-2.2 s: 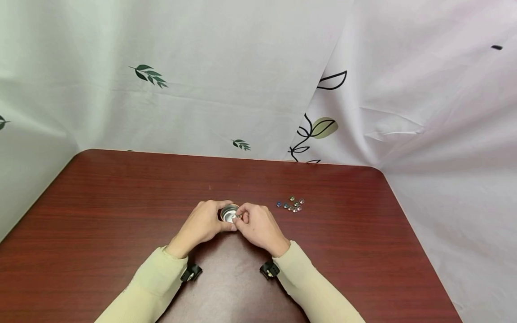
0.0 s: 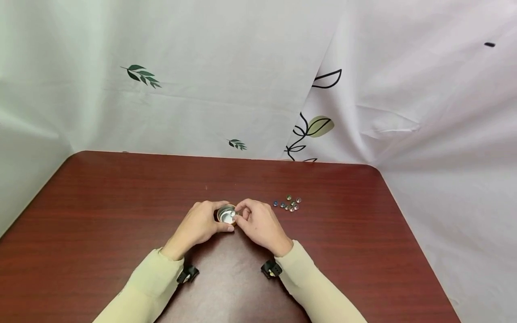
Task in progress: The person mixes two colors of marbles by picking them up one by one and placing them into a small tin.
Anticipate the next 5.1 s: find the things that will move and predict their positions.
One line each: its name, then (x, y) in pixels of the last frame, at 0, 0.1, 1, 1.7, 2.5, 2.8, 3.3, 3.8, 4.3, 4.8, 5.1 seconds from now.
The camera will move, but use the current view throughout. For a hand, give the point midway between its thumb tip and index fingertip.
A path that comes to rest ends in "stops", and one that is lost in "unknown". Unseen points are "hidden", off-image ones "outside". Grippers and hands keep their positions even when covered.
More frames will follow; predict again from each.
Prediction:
right hand: (231, 215) (233, 214) (246, 206) (259, 199) (272, 192) (279, 191) (287, 190) (293, 191) (296, 193) (298, 198) (298, 200)

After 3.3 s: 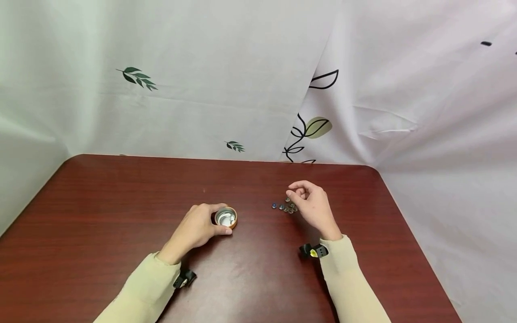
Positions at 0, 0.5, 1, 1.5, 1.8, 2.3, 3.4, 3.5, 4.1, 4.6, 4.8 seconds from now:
right hand: (285, 191) (291, 193) (294, 195) (296, 199) (296, 201) (297, 204) (295, 205) stops

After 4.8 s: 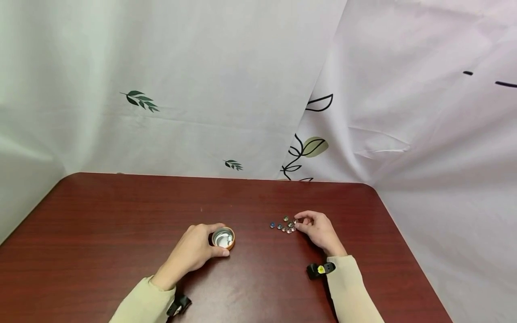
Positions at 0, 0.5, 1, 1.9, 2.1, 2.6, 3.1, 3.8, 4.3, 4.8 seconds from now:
clear glass marble: (296, 221) (296, 220) (296, 219) (298, 217) (297, 217) (296, 215) (292, 214) (284, 215) (278, 218) (272, 219)
right hand: (293, 224) (293, 223) (294, 222) (294, 220) (295, 220) (292, 219) (289, 217) (280, 219) (274, 222) (268, 224)

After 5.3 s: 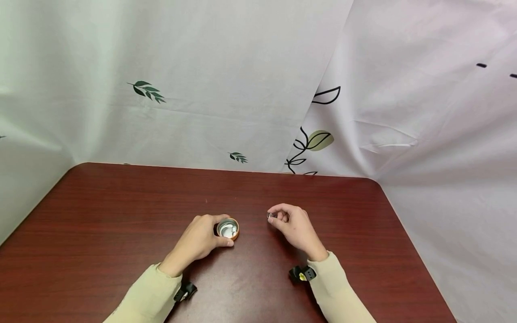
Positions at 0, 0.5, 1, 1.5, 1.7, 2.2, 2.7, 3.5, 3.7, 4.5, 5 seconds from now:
clear glass marble: (269, 215) (258, 216) (250, 220) (241, 222) (237, 224) (234, 226) (233, 227) (233, 227) (233, 227) (232, 232) (232, 232)
right hand: (265, 220) (254, 221) (245, 224) (235, 227) (232, 229) (227, 230) (227, 231) (227, 230) (227, 230) (229, 230) (232, 230)

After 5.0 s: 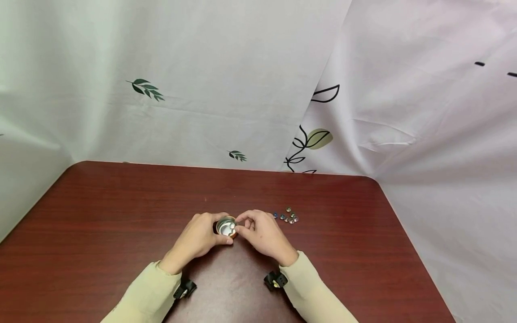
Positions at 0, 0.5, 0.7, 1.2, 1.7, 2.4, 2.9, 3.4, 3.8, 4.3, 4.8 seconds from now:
right hand: (231, 228) (239, 227) (242, 226) (252, 226) (260, 224) (268, 222) (276, 221) (280, 217) (284, 216) (291, 216) (294, 217)

